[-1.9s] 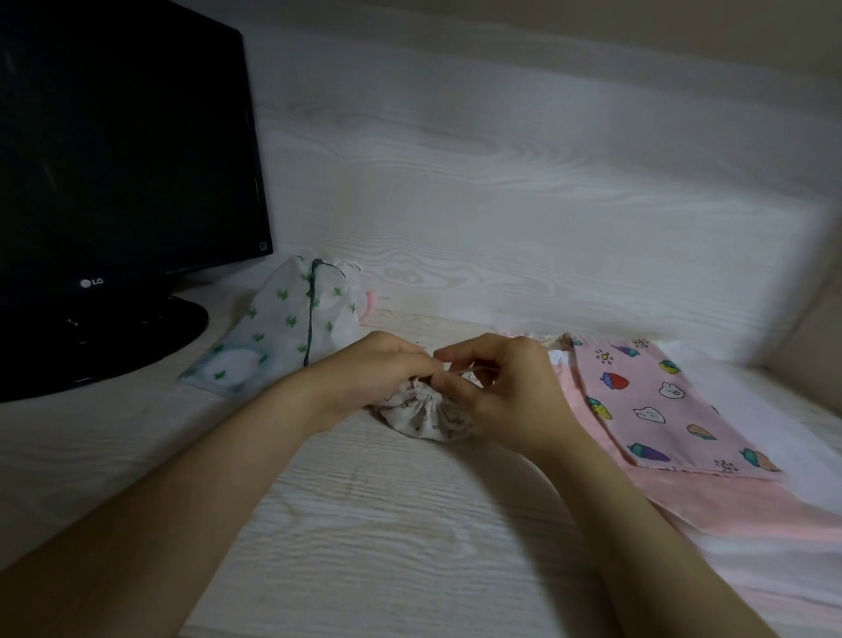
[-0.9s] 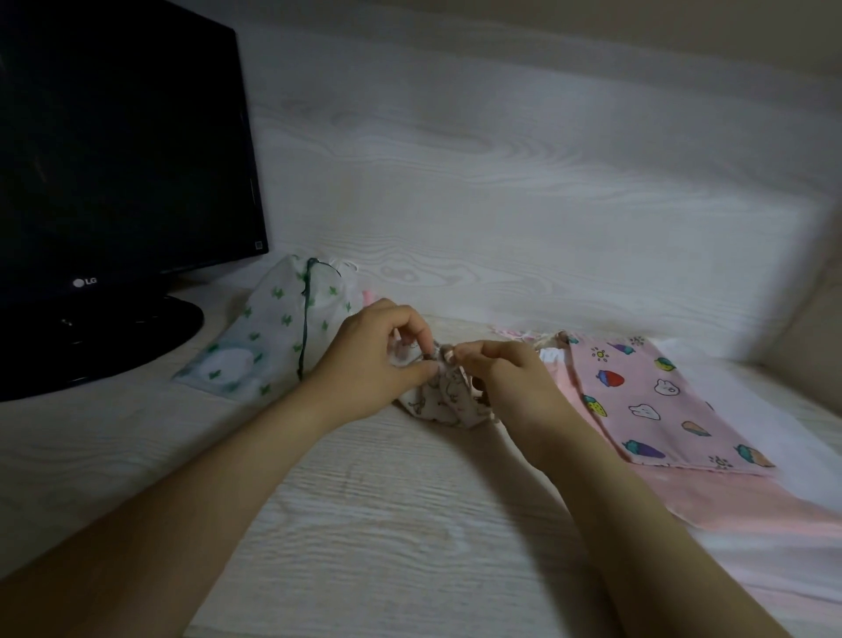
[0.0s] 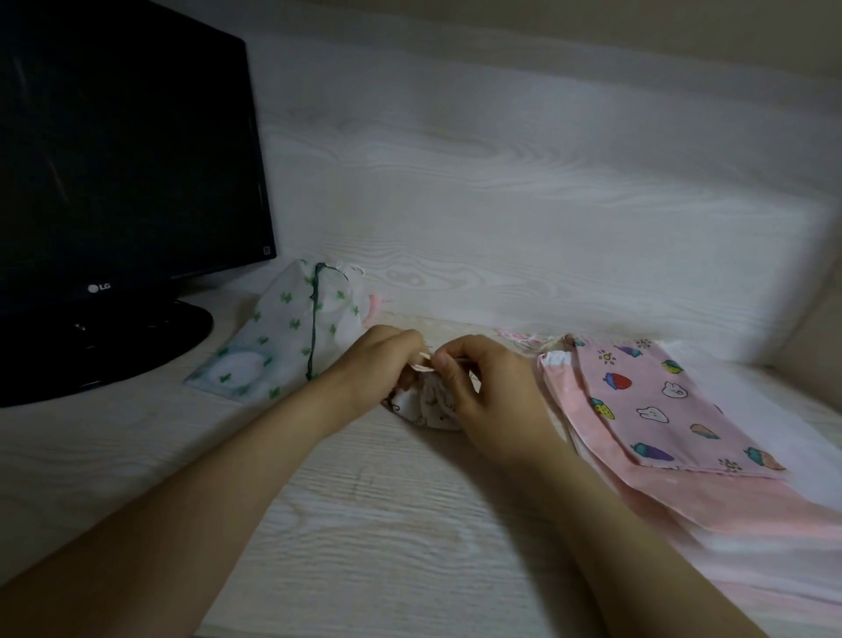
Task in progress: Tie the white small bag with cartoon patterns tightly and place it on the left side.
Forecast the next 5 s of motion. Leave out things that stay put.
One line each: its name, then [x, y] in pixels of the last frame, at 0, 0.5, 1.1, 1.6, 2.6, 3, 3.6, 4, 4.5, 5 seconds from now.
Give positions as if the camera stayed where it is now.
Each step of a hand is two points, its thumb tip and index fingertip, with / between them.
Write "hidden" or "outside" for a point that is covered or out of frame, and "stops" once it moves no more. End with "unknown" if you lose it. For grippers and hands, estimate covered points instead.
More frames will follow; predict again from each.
white cat-print drawstring bag: [432, 397] [432, 399] [430, 398] [438, 394] [445, 393] [450, 394] [451, 395] [449, 397] [445, 403] [449, 408]
left hand: [422, 349]/[418, 374] [418, 345]/[424, 340] [446, 343]/[437, 327] [445, 345]/[430, 349] [435, 350]/[429, 382] [433, 352]/[427, 368] [444, 346]/[428, 368] [443, 331]/[437, 361] [449, 328]/[442, 363] [450, 352]/[451, 368]
right hand: [442, 357]/[436, 365] [447, 355]/[446, 370] [452, 354]/[449, 367] [470, 362]/[455, 364] [460, 360]/[461, 374] [461, 354]/[460, 370] [471, 353]/[477, 373] [462, 350]/[478, 384] [463, 357]/[456, 370] [453, 360]/[451, 354]

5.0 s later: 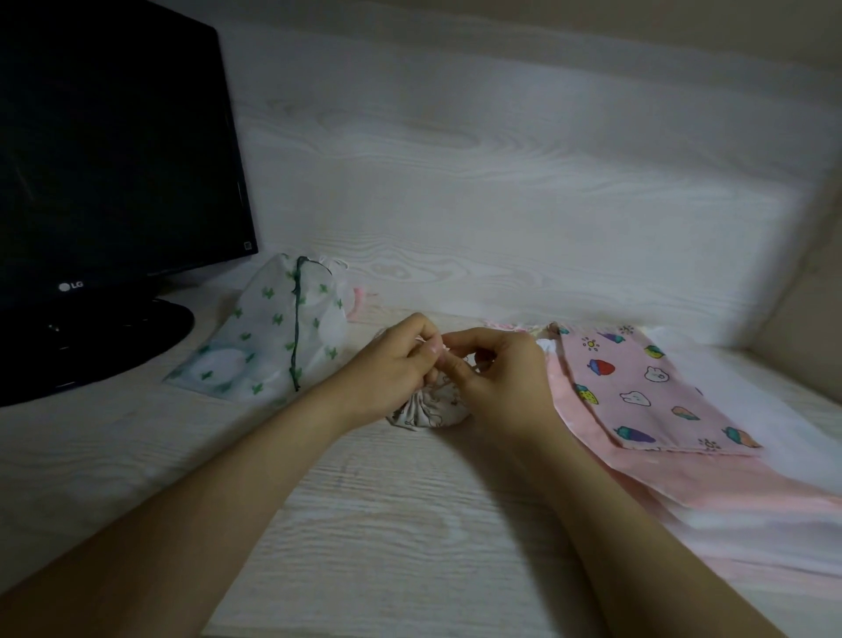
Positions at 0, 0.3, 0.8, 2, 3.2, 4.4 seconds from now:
left hand: [434, 343]/[435, 358] [438, 346]/[434, 361] [439, 359]/[446, 368] [436, 383]/[441, 398] [435, 356]/[441, 359] [434, 367]/[422, 343]
right hand: [437, 350]/[435, 344] [442, 353]/[445, 363] [456, 355]/[460, 360] [470, 330]/[461, 323] [439, 368]/[433, 358] [443, 366]/[440, 374]

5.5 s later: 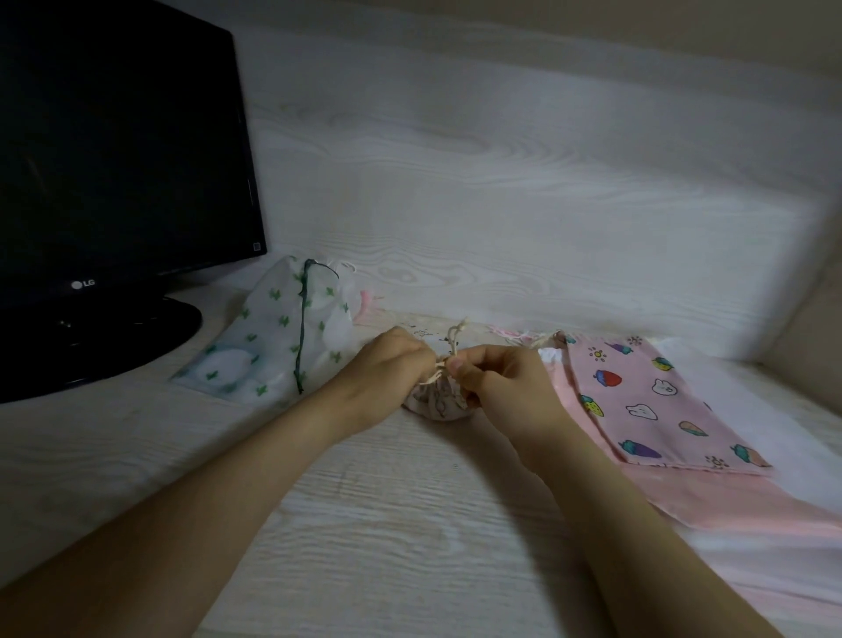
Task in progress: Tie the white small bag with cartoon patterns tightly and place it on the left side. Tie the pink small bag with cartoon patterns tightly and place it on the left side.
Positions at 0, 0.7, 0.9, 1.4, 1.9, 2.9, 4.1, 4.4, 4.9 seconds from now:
white cat-print drawstring bag: [437, 392] [439, 393] [434, 401] [431, 384] [444, 384] [402, 356] [267, 341] stops
left hand: [433, 365]/[412, 386] [441, 357]/[436, 353] [444, 341]/[427, 367] [428, 327]/[399, 363] [438, 338]/[410, 375] [359, 259]/[339, 256] [372, 344]/[362, 350] [466, 403]/[459, 411] [497, 379]/[483, 382]
right hand: [454, 362]/[447, 370] [452, 362]/[447, 369] [434, 375]/[429, 377] [447, 373]/[445, 375] [481, 375]/[480, 382] [452, 263]/[434, 244] [416, 334]/[405, 328] [532, 370]/[529, 357] [567, 367]/[577, 368]

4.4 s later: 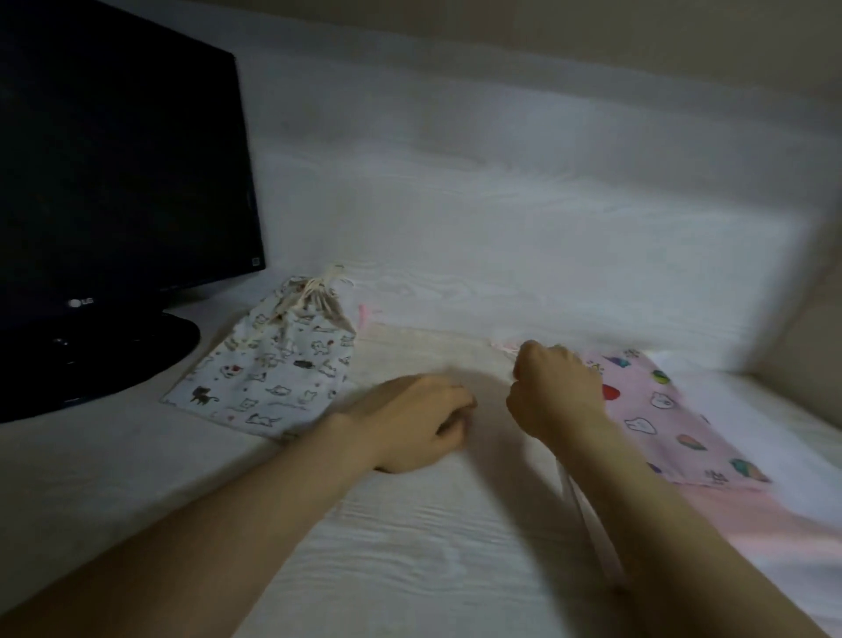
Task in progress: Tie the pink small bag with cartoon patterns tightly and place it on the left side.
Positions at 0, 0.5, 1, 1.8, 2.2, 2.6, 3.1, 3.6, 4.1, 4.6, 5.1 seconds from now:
small pink cartoon-print drawstring bag: [647, 418] [653, 413] [485, 333] [452, 389] [448, 383] [433, 365] [446, 361] [456, 360] [435, 359] [424, 356] [424, 354]
left hand: [465, 419]/[458, 427] [496, 395]/[482, 398] [497, 347]/[443, 317] [419, 392]/[417, 393] [437, 423]/[427, 424] [443, 410]/[439, 385] [404, 355]/[396, 345] [411, 338]/[420, 324] [377, 331]/[382, 320] [335, 320]/[349, 310] [335, 329]/[351, 320]
right hand: [530, 385]/[528, 372] [565, 381]/[575, 381] [531, 328]/[530, 325] [496, 391]/[491, 371] [506, 379]/[490, 349] [461, 373]/[458, 382] [522, 365]/[503, 372] [525, 368]/[505, 348] [499, 369]/[491, 372] [506, 368]/[497, 374] [560, 330]/[526, 345]

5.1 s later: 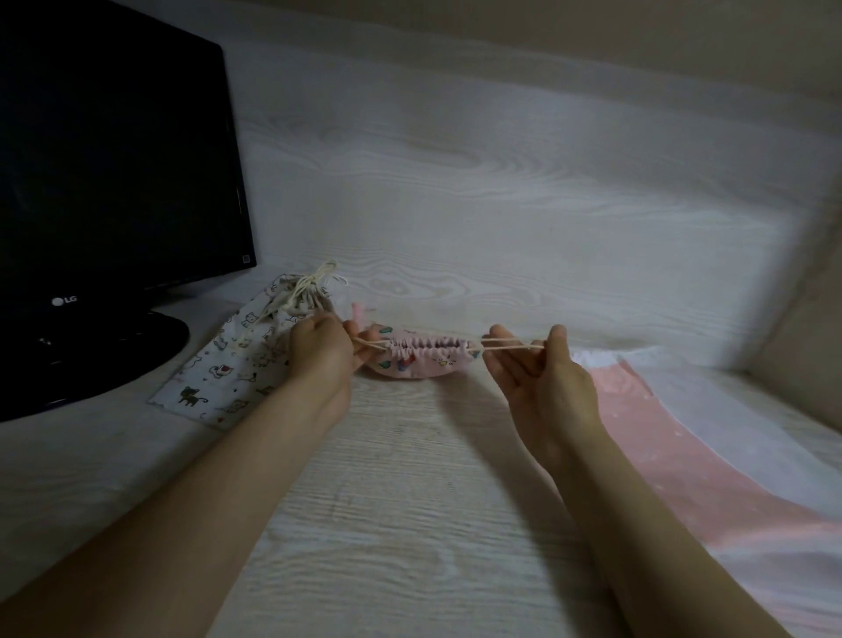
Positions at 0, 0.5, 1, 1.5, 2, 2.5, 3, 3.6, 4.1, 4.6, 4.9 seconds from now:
small pink cartoon-print drawstring bag: [418, 354] [428, 372] [435, 373] [430, 379] [434, 386] [437, 392] [440, 399] [429, 407] [443, 404] [439, 409] [429, 408]
left hand: [327, 328]/[344, 319] [323, 312]/[334, 303] [411, 389]/[400, 386] [353, 370]/[385, 359] [406, 347]/[427, 340] [434, 370]/[443, 334] [431, 376]/[447, 336] [433, 408]/[478, 306] [427, 388]/[436, 334] [428, 358]/[438, 383] [422, 363]/[437, 389]
right hand: [555, 329]/[520, 344] [535, 313]/[533, 354] [463, 399]/[458, 375] [454, 389]/[446, 377] [448, 406]/[428, 396] [460, 404]/[439, 393] [482, 387]/[450, 364] [438, 370]/[428, 387] [494, 348]/[475, 349] [485, 364]/[498, 353] [414, 439]/[435, 425]

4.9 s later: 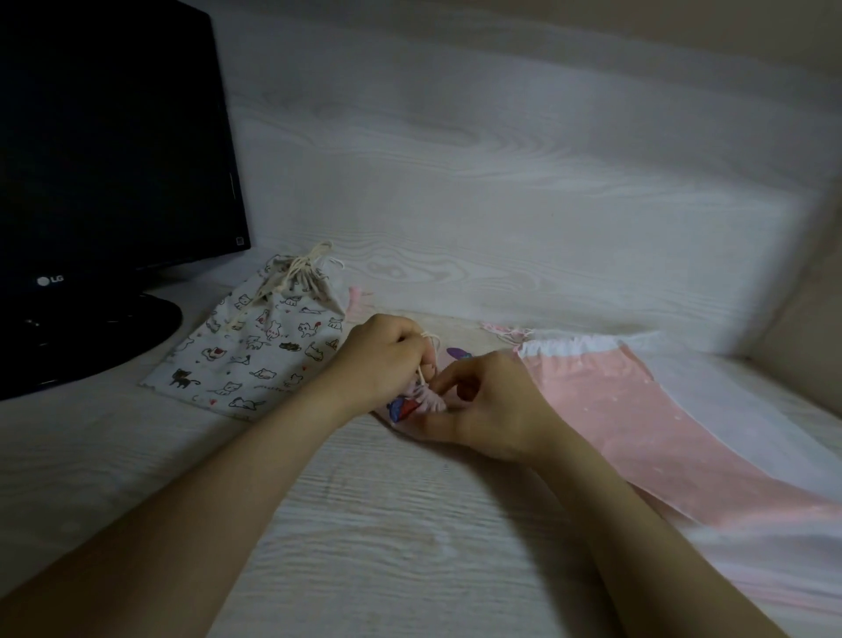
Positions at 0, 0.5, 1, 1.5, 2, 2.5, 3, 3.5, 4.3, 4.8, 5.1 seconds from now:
small pink cartoon-print drawstring bag: [426, 391] [431, 379] [443, 394] [432, 392] [432, 393] [439, 392] [453, 390] [448, 387] [438, 380] stops
left hand: [419, 346]/[434, 371] [426, 342]/[440, 365] [449, 388]/[453, 408] [449, 368]/[456, 389] [442, 358]/[434, 379] [427, 359]/[429, 349] [455, 360]/[454, 362] [442, 317]/[445, 381] [360, 344]/[384, 322] [347, 300]/[364, 290] [342, 297]/[360, 283]
right hand: [410, 421]/[431, 407] [440, 374]/[464, 410] [489, 328]/[476, 301] [464, 353]/[450, 323] [453, 361]/[434, 349] [461, 353]/[451, 361] [474, 341]/[458, 359] [467, 340]/[449, 357] [482, 341]/[465, 338] [473, 349]/[472, 367] [480, 353]/[480, 379]

